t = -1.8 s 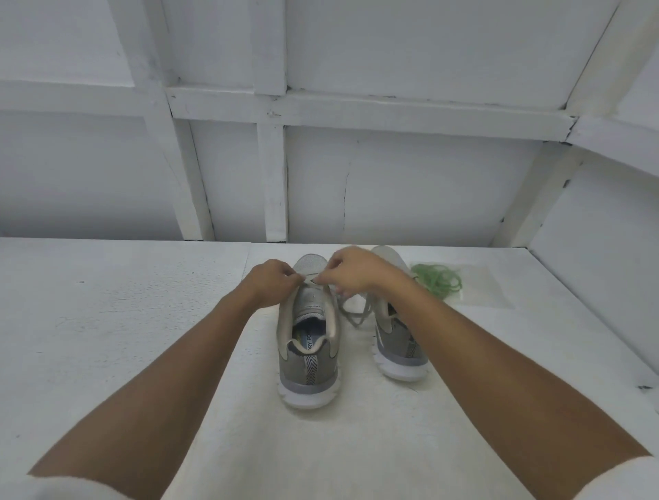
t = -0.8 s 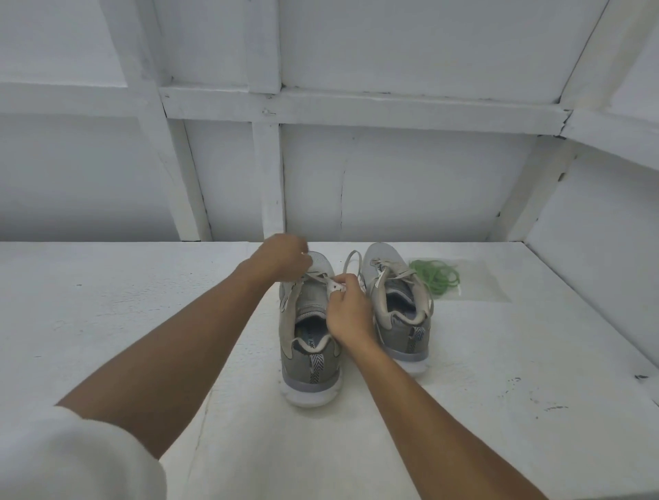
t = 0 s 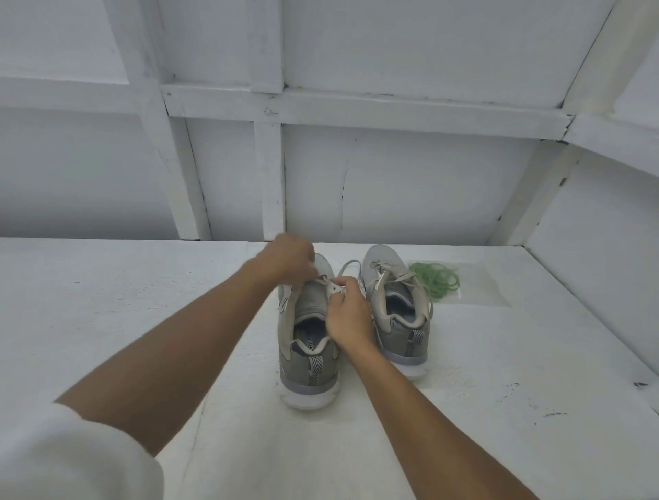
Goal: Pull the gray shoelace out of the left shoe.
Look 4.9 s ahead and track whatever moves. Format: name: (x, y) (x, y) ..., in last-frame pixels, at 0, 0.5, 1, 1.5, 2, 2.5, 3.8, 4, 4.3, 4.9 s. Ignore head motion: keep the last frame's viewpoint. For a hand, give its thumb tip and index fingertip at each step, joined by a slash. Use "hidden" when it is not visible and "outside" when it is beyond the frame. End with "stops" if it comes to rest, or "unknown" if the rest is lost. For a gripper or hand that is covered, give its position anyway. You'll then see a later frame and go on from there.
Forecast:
gray shoelace: (321, 278) (301, 266) (312, 273) (295, 277) (315, 279) (298, 285) (339, 278) (343, 299) (343, 278) (343, 279)
left hand: (316, 267)/(308, 260) (267, 231)/(259, 222) (297, 254)/(299, 257) (251, 250)/(251, 247) (305, 272)/(290, 285) (287, 277)/(293, 282) (287, 279)/(293, 281) stops
right hand: (340, 293)/(333, 281) (341, 293)/(333, 280) (340, 291)/(333, 280) (341, 294)/(333, 281) (331, 290)/(323, 279) (304, 279)/(296, 281) (343, 237)/(343, 220) (303, 285)/(302, 282) (359, 226)/(356, 211) (348, 229)/(342, 223)

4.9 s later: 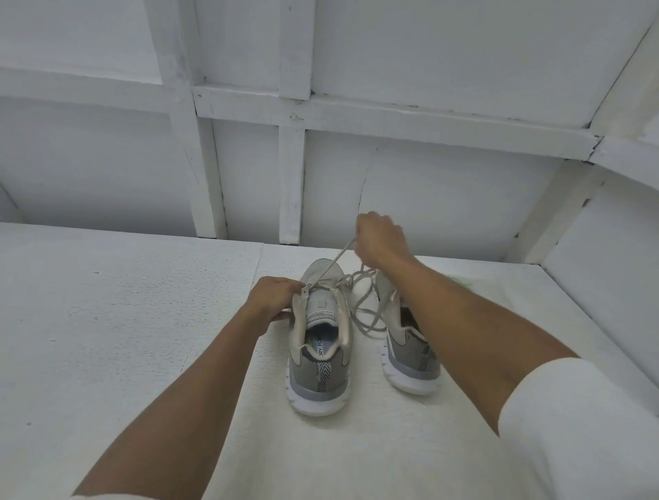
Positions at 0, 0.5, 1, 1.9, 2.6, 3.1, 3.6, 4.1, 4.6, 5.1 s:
gray shoelace: (357, 287) (362, 307) (361, 289) (357, 275) (352, 280) (322, 280) (315, 274) (331, 282) (345, 284) (293, 279)
left hand: (300, 287)/(307, 287) (301, 288)/(307, 288) (301, 289)/(305, 290) (338, 288)/(333, 286) (338, 289)/(329, 278) (305, 253)/(300, 234) (277, 229)/(275, 224) (317, 269)/(311, 267) (337, 291)/(326, 290) (284, 254)/(275, 252)
right hand: (366, 237)/(360, 231) (323, 283)/(325, 283) (385, 236)/(381, 235) (356, 289)/(346, 293) (355, 296)/(346, 303) stops

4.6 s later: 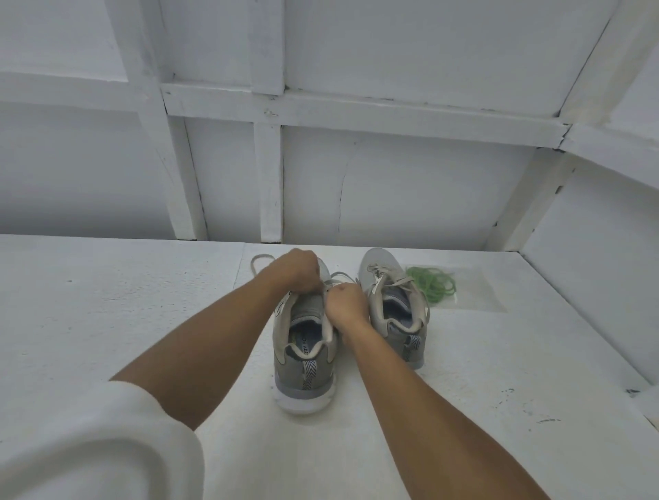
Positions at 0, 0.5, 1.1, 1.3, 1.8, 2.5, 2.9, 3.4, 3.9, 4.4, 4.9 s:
gray shoelace: (327, 279) (275, 278) (342, 296) (339, 297) (346, 284) (344, 288) (346, 277) (343, 285) (343, 303) (350, 277) (358, 281)
left hand: (320, 287)/(310, 287) (265, 253)/(256, 251) (305, 276)/(283, 287) (294, 279)/(282, 289) (288, 283)/(281, 294) (287, 282)/(279, 294) (290, 284)/(280, 293) (289, 283)/(279, 293) (288, 284)/(277, 294) (295, 237)/(291, 258) (365, 190)/(371, 219)
right hand: (337, 291)/(328, 298) (339, 291)/(331, 297) (335, 265)/(323, 266) (324, 280)/(318, 281) (365, 230)/(352, 222) (342, 250)/(328, 227) (377, 224)/(369, 207) (366, 235)/(353, 225) (325, 274)/(324, 272) (358, 209)/(355, 213) (363, 213)/(354, 220)

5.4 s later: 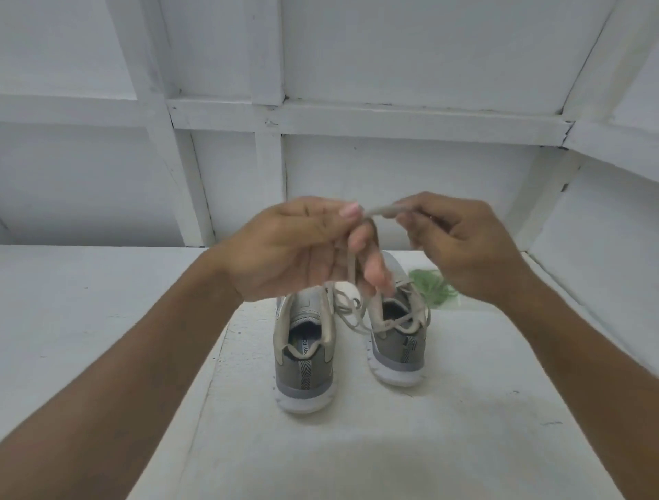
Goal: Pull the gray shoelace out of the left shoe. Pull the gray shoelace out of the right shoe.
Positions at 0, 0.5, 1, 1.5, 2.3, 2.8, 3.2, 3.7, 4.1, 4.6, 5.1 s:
gray shoelace: (356, 271) (369, 273) (368, 253) (362, 257) (384, 210) (384, 254) (387, 255) (411, 260) (462, 320) (455, 346) hidden
left hand: (369, 216)/(369, 260) (382, 197)/(406, 242) (375, 158)/(400, 198) (379, 150)/(397, 222) (360, 132)/(407, 211) (403, 211)/(382, 263) (400, 217)/(382, 258) (395, 203)/(393, 233) (388, 277)/(381, 264) (378, 294)/(378, 304) (380, 289)/(382, 300)
right hand: (400, 208)/(385, 212) (384, 239)/(380, 260) (358, 297)/(347, 308) (365, 302)/(343, 296) (398, 245)/(381, 244) (402, 239)/(390, 229) (401, 253)/(388, 241) (426, 249)/(428, 236) (469, 310)/(465, 305) (458, 334)/(457, 332) (408, 301)/(409, 287)

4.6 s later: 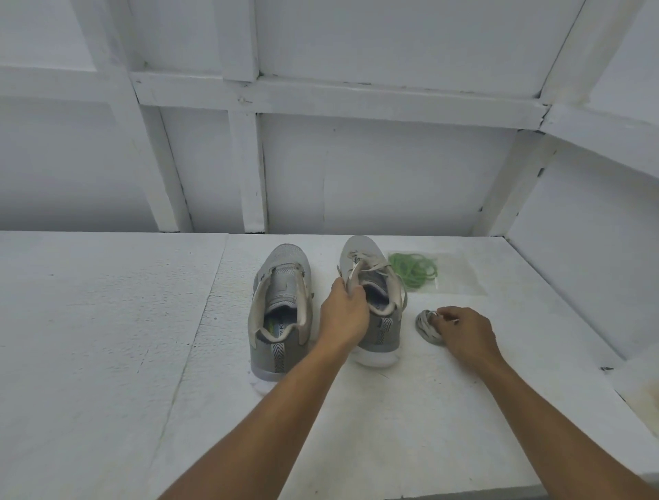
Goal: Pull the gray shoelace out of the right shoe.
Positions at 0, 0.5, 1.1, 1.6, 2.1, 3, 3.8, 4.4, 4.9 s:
gray shoelace: (371, 267) (371, 267) (371, 267) (362, 270) (360, 270) (365, 271) (371, 271) (378, 275) (381, 278)
left hand: (354, 277)/(354, 287) (356, 271)/(359, 283) (353, 290)/(355, 292) (353, 282)/(351, 279) (351, 276)/(346, 274) (346, 274)/(345, 276) (347, 273)/(347, 276) (354, 272)/(348, 266) (380, 278)/(375, 275)
right hand: (433, 316)/(433, 314) (384, 284)/(386, 270) (387, 294)/(383, 282) (375, 280)/(369, 275) (358, 283)/(360, 283) (375, 258)/(376, 259) (389, 249)/(389, 253) (403, 267)/(409, 282) (391, 281)/(396, 292)

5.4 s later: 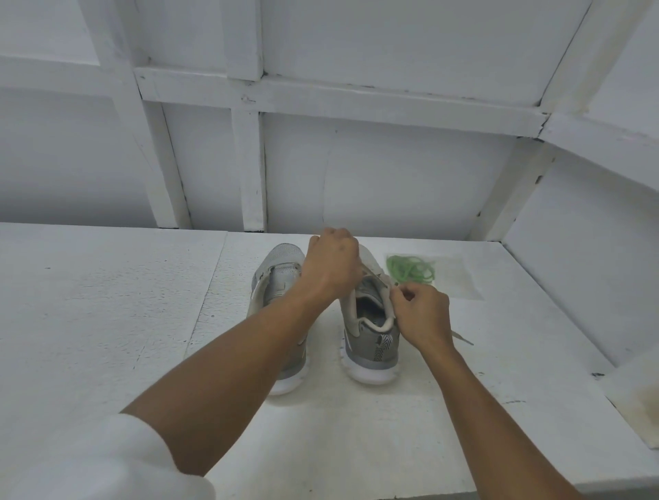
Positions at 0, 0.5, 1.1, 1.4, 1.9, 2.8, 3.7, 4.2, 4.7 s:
gray shoelace: (371, 271) (358, 267) (385, 280) (363, 266) (343, 276) (378, 270) (352, 269) (356, 269) (375, 269)
left hand: (353, 252)/(353, 252) (327, 255)/(319, 252) (381, 277)/(379, 270) (352, 236)/(352, 235) (327, 269)/(326, 253) (349, 271)/(349, 273) stops
right hand: (395, 285)/(391, 299) (395, 281)/(391, 295) (395, 281)/(393, 301) (398, 285)/(394, 300) (395, 285)/(392, 296) (400, 253)/(398, 255) (356, 273)/(358, 275) (367, 265)/(362, 254) (387, 249)/(387, 254)

